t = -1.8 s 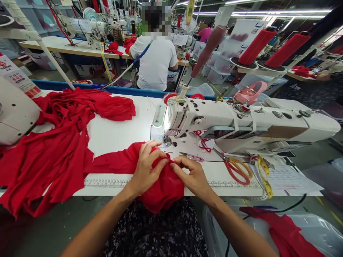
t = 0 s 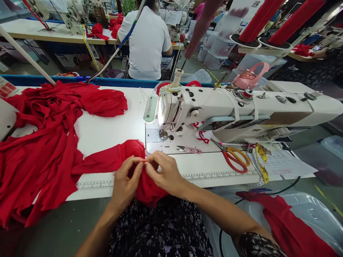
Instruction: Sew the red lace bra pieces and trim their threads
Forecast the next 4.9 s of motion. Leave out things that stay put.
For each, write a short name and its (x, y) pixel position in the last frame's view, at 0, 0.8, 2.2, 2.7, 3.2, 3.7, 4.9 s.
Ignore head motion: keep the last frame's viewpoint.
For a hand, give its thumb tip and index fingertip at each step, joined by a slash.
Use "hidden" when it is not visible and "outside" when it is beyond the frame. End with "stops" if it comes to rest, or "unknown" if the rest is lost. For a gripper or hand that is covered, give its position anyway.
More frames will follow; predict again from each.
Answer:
red lace bra piece: (140, 171) (139, 161) (141, 160) (138, 162) stops
left hand: (141, 163)/(143, 159) (156, 140)/(156, 143) (153, 144)/(156, 146) (153, 150)/(155, 149) stops
right hand: (147, 162)/(145, 165) (166, 145)/(160, 145) (165, 148)/(159, 147) (166, 147)/(160, 150) unknown

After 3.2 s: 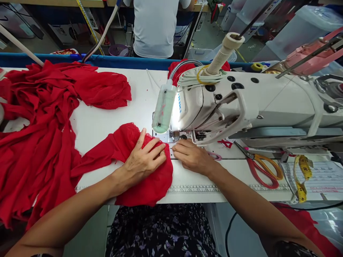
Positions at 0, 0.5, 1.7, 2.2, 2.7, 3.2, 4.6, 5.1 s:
small pink thread snips: (213, 156) (213, 156) (213, 156) (213, 156) (213, 156) (213, 156) (183, 156) (185, 150)

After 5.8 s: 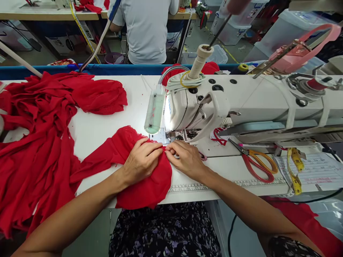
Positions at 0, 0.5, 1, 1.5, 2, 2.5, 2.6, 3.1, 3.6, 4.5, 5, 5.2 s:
left hand: (157, 155)/(164, 152) (162, 149)/(161, 150) (160, 147)/(161, 150) (162, 145)/(159, 150) (163, 145)/(160, 146) (163, 146)/(163, 146) (165, 153)/(166, 149) (166, 158)/(166, 150) (163, 157)/(166, 151) (163, 151)/(166, 149) (162, 145)/(163, 149) (161, 146)/(163, 148)
right hand: (170, 150)/(169, 153) (170, 150)/(168, 152) (176, 154)/(167, 153) (176, 154)/(169, 152) (177, 153)/(168, 149) (175, 152)/(169, 149) (175, 152)/(169, 149) (176, 152)/(170, 149) (176, 153)/(168, 149) (169, 156)/(169, 154) stops

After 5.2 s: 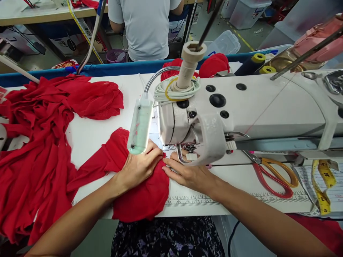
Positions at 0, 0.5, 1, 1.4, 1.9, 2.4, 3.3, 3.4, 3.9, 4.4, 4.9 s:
red lace bra piece: (140, 178) (140, 178) (140, 179) (139, 177) (138, 175) (139, 172) (140, 172) (141, 171) (140, 173) stops
left hand: (157, 155)/(159, 156) (159, 153)/(159, 155) (159, 152)/(158, 155) (164, 170)/(166, 160) (163, 171)/(166, 162) (164, 163)/(166, 154) (163, 159)/(167, 147) stops
right hand: (166, 165)/(168, 163) (167, 166)/(165, 157) (168, 165)/(166, 154) (167, 164)/(165, 154) (170, 162)/(166, 151) (176, 155)/(172, 150) (176, 154)/(177, 158) (176, 154)/(179, 160) (177, 154)/(182, 161) (188, 150)/(184, 152) (187, 150)/(184, 153)

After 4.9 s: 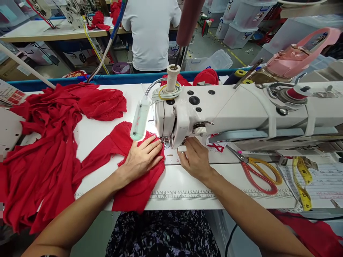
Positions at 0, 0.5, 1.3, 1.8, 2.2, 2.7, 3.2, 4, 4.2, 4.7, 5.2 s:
red lace bra piece: (138, 168) (138, 167) (138, 167) (139, 167) (138, 166) (136, 162) stops
left hand: (160, 155)/(163, 147) (160, 156)/(163, 147) (159, 159)/(163, 150) (158, 158)/(159, 148) (160, 160)/(160, 149) (155, 161)/(160, 161) (160, 157)/(162, 158) (159, 161)/(163, 154) (158, 159)/(163, 155) (156, 155)/(162, 151) (155, 151)/(162, 147)
right hand: (181, 146)/(177, 148) (184, 144)/(177, 146) (174, 149)/(173, 153) (174, 154)/(164, 150) (176, 154)/(170, 154) (177, 153)/(171, 155) (176, 155)/(168, 154) (177, 159)/(165, 159) (179, 160)/(166, 158) (179, 158)/(164, 154) (180, 157)/(167, 157)

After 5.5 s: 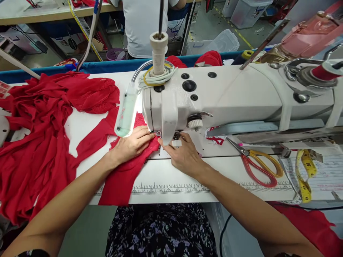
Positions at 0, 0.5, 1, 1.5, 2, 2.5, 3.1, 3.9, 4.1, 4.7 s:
red lace bra piece: (129, 153) (117, 161) (117, 168) (149, 179) (151, 172) (153, 169) (153, 172) (149, 176) stops
small pink thread snips: (199, 155) (164, 146) (178, 168) (178, 168) (178, 168) (178, 168) (178, 168) (178, 168) (178, 168) hidden
left hand: (150, 140)/(156, 137) (136, 157)/(145, 152) (109, 147)/(120, 134) (154, 197)/(154, 177) (162, 197)/(159, 172) (165, 193)/(162, 167) (158, 201)/(162, 181) (153, 208)/(156, 191) (154, 201)/(156, 186) (166, 210)/(161, 182)
right hand: (174, 148)/(157, 143) (168, 152)/(156, 150) (120, 186)/(127, 188) (189, 187)/(180, 180) (163, 157)/(158, 157) (158, 151)/(159, 155) (155, 157)/(157, 157) (155, 158)/(155, 160) (153, 165)/(153, 167) (158, 156)/(157, 158)

